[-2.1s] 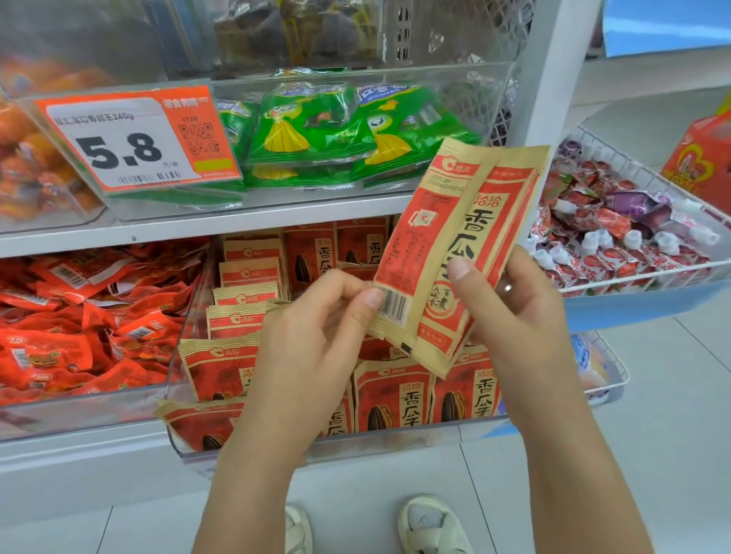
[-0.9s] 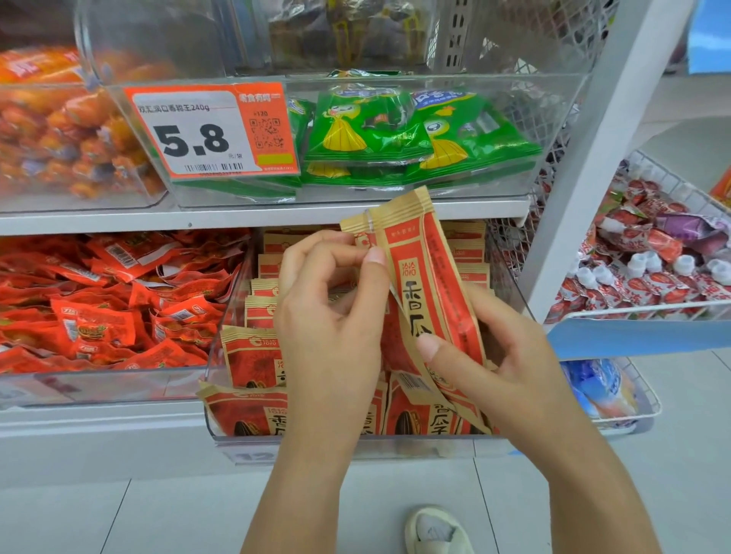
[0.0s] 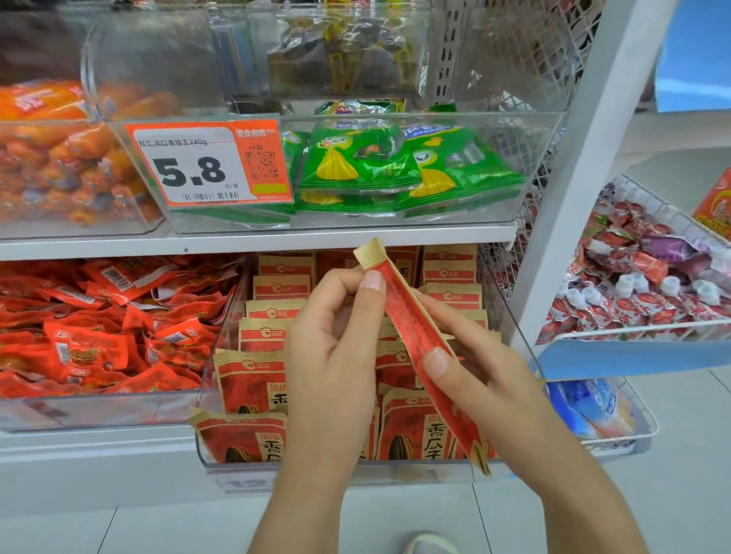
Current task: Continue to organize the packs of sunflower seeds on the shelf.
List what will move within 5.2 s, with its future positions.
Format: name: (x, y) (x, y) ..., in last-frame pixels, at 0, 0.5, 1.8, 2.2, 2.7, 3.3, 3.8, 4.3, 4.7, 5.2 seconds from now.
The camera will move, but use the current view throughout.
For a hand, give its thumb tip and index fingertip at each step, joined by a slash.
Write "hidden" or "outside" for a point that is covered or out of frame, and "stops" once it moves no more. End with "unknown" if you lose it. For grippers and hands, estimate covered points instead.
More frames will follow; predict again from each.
red and tan sunflower seed pack: (423, 348) (530, 289) (505, 270) (477, 276) (395, 269) (348, 283) (333, 292) (337, 285) (339, 275) (337, 273)
left hand: (383, 273)/(408, 293) (480, 332)/(472, 311) (420, 310)/(452, 338) (447, 328)/(442, 294) (346, 309)/(328, 279) (300, 345)/(279, 322) (299, 341)/(281, 310) stops
right hand: (438, 358)/(406, 282) (501, 310)/(522, 238) (489, 319)/(505, 269) (466, 333)/(474, 292) (395, 288)/(405, 265) (363, 284)/(347, 268) (342, 286)/(324, 270) (337, 284)/(364, 302) (345, 274)/(357, 273) (321, 298)/(337, 282)

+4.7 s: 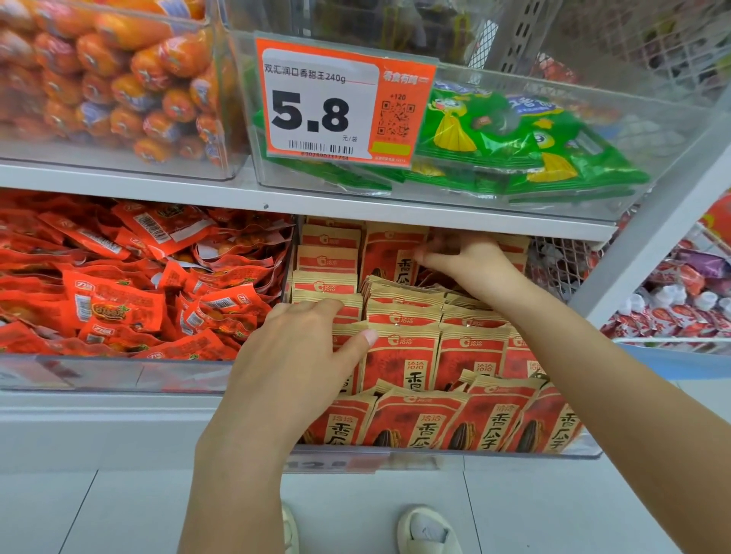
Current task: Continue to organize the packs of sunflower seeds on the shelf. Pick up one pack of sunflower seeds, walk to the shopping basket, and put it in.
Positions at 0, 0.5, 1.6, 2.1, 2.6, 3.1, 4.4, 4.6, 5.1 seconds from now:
red and tan sunflower seed pack: hidden hidden (411, 269) (545, 317) (487, 355) (443, 324) outside hidden hidden
left hand: (377, 318)/(346, 280) (379, 319)/(347, 282) (383, 303)/(383, 295) (485, 277)/(473, 262) (520, 333)/(507, 315) (456, 302)/(450, 280) unknown
right hand: (409, 253)/(419, 254) (379, 276)/(386, 261) (445, 248)/(429, 235) (634, 220)/(622, 225) (579, 254)/(580, 280) (551, 268)/(556, 302) unknown

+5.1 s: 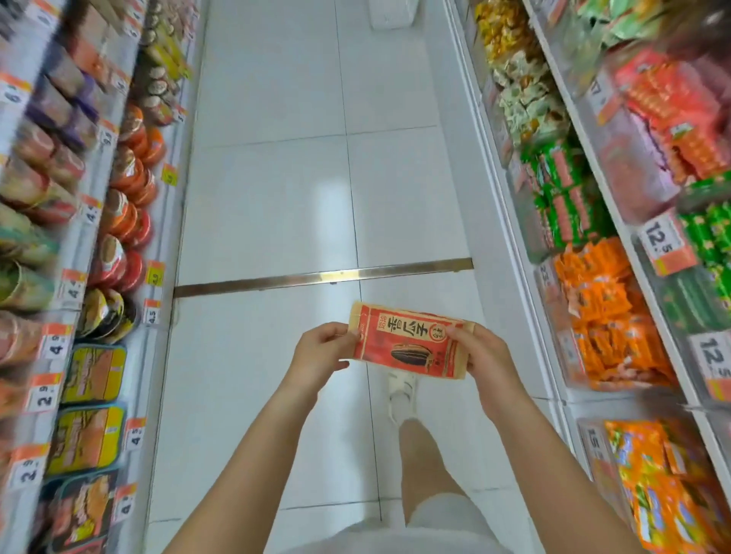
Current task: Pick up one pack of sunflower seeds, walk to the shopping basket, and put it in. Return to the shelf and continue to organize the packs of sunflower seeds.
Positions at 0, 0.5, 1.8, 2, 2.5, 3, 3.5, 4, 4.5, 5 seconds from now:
red and tan sunflower seed pack: (410, 340) (353, 94) outside outside outside outside outside outside hidden hidden
left hand: (356, 330)/(360, 340) (305, 65)/(310, 70) outside outside outside outside outside outside outside outside
right hand: (446, 328)/(437, 328) (376, 56)/(370, 64) outside outside outside outside outside outside outside outside

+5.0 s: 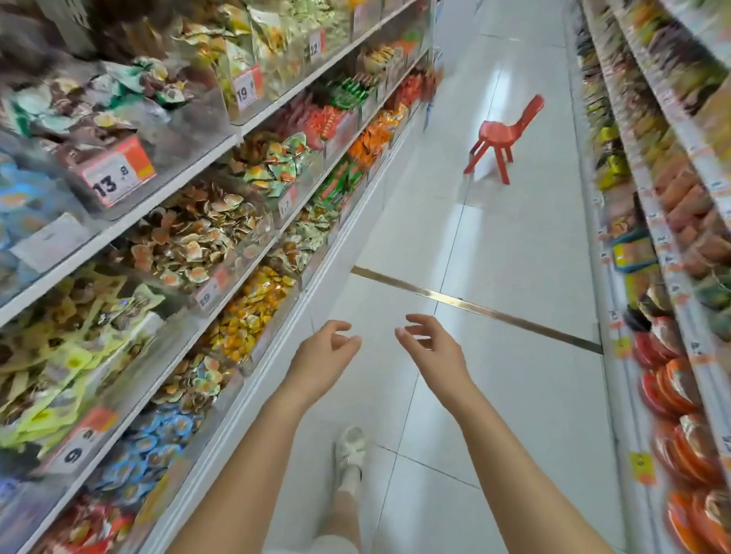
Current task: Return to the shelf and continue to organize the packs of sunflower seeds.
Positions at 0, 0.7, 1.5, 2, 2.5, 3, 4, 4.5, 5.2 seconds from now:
left hand: (358, 336)/(353, 327) (438, 146)/(438, 146) (455, 57)/(455, 61) (461, 37)/(459, 42) (443, 41)/(446, 40) (429, 61)/(426, 65) (424, 65)/(420, 67) (439, 36)/(437, 34) (441, 55)/(435, 56)
right hand: (399, 328)/(404, 317) (464, 149)/(465, 153) (476, 49)/(475, 53) (477, 32)/(476, 36) (458, 26)/(456, 30) (440, 48)/(438, 52) (438, 59)/(434, 59) (443, 48)/(434, 40) (441, 50)/(438, 53)

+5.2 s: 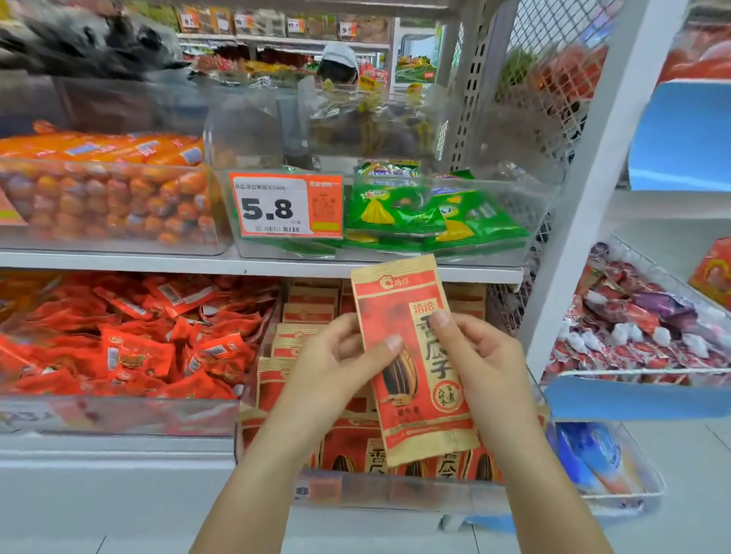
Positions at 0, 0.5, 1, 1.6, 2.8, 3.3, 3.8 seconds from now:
red and tan sunflower seed pack: (411, 358) (402, 336) (397, 368) (400, 348) (394, 387) (378, 372) (406, 392)
left hand: (401, 340)/(399, 318) (396, 338)/(391, 309) (376, 368)/(394, 342) (395, 391)/(361, 306) (360, 412)/(376, 334) (351, 385)/(358, 330) (396, 382)/(400, 343)
right hand: (435, 316)/(416, 320) (439, 300)/(408, 304) (430, 341)/(408, 336) (435, 346)/(413, 333) (437, 340)/(453, 290) unknown

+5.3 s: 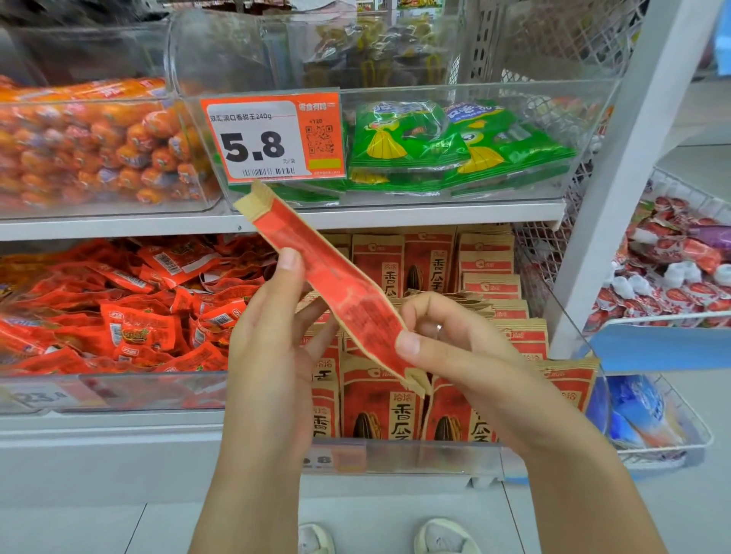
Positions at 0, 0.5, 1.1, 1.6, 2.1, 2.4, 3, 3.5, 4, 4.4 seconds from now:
red and tan sunflower seed pack: (337, 288) (364, 245) (347, 250) (343, 286) (425, 337) (412, 349) (402, 358) (460, 315) (457, 248) (463, 246)
left hand: (298, 259)/(337, 276) (398, 318)/(378, 297) (379, 323)/(379, 293) (345, 300)/(369, 272) (387, 334)/(404, 287) (421, 303)/(372, 278) (383, 282)/(389, 292) (413, 318)/(413, 295) (432, 332)/(386, 276) (413, 311)/(408, 316)
right hand: (392, 346)/(403, 337) (414, 315)/(405, 316) (414, 328)/(409, 318) (410, 319)/(409, 270) (475, 266)/(437, 278) (441, 278)/(401, 288) (425, 286)/(391, 320) (516, 249)/(473, 264) (455, 268)/(440, 247) (457, 277)/(440, 252)

